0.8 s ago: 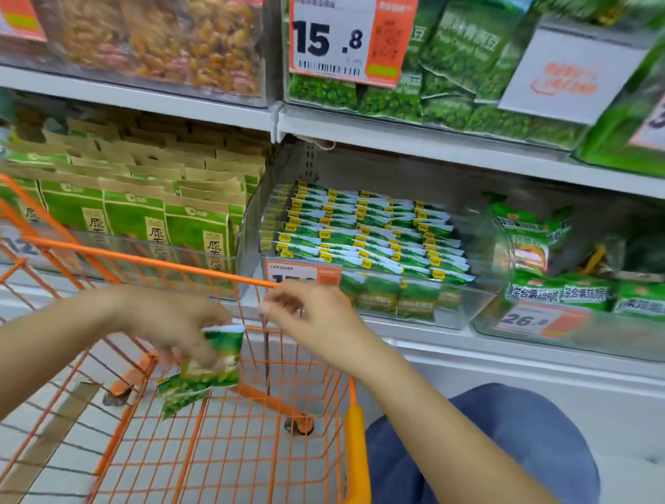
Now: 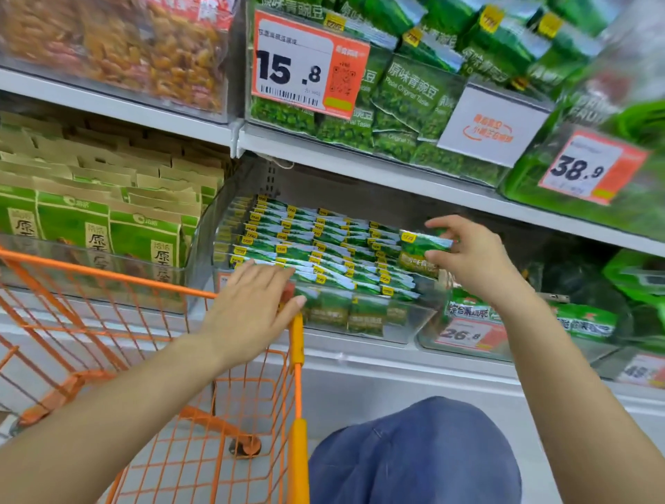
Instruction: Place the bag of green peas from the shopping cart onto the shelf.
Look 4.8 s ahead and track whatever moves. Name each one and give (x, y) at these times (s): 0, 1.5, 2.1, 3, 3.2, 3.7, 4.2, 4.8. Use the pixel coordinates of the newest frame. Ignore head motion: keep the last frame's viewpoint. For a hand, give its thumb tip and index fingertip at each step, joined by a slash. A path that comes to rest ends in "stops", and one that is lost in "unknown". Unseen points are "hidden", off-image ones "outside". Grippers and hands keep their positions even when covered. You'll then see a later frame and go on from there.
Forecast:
small green bag of peas: (111, 416) (111, 416) (119, 422) (346, 307) (427, 252) (402, 290) (400, 307) (399, 271)
left hand: (303, 295)/(291, 275) (151, 366)/(133, 366) (119, 423)/(118, 399) (341, 280)/(335, 264) (340, 287)/(327, 264) (329, 291)/(325, 276) (329, 292)/(326, 276) (359, 294)/(353, 270)
right hand: (424, 251)/(421, 229) (224, 336)/(225, 335) (209, 345)/(211, 338) (345, 307)/(355, 299) (423, 256)/(431, 246) (401, 294)/(404, 283) (407, 303)/(414, 284) (390, 269)/(409, 259)

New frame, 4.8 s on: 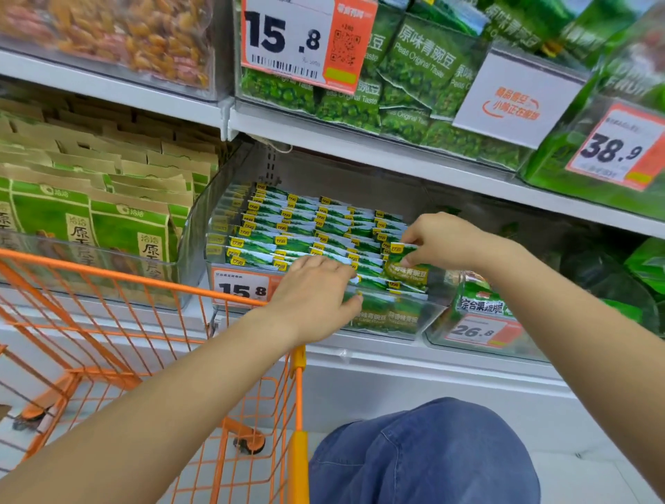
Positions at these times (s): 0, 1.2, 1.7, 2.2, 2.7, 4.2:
small green bag of peas: (407, 264) (376, 304) (376, 303) (376, 303) (375, 308) (375, 309)
left hand: (364, 289)/(357, 263) (306, 267)/(320, 269) (281, 257)/(298, 260) (272, 259)/(287, 263) (265, 264)/(279, 268) (252, 269)/(267, 275)
right hand: (398, 262)/(418, 252) (373, 293)/(384, 278) (379, 274)/(368, 275) (371, 267)/(375, 272) (373, 281)/(369, 289) (367, 268)/(372, 282)

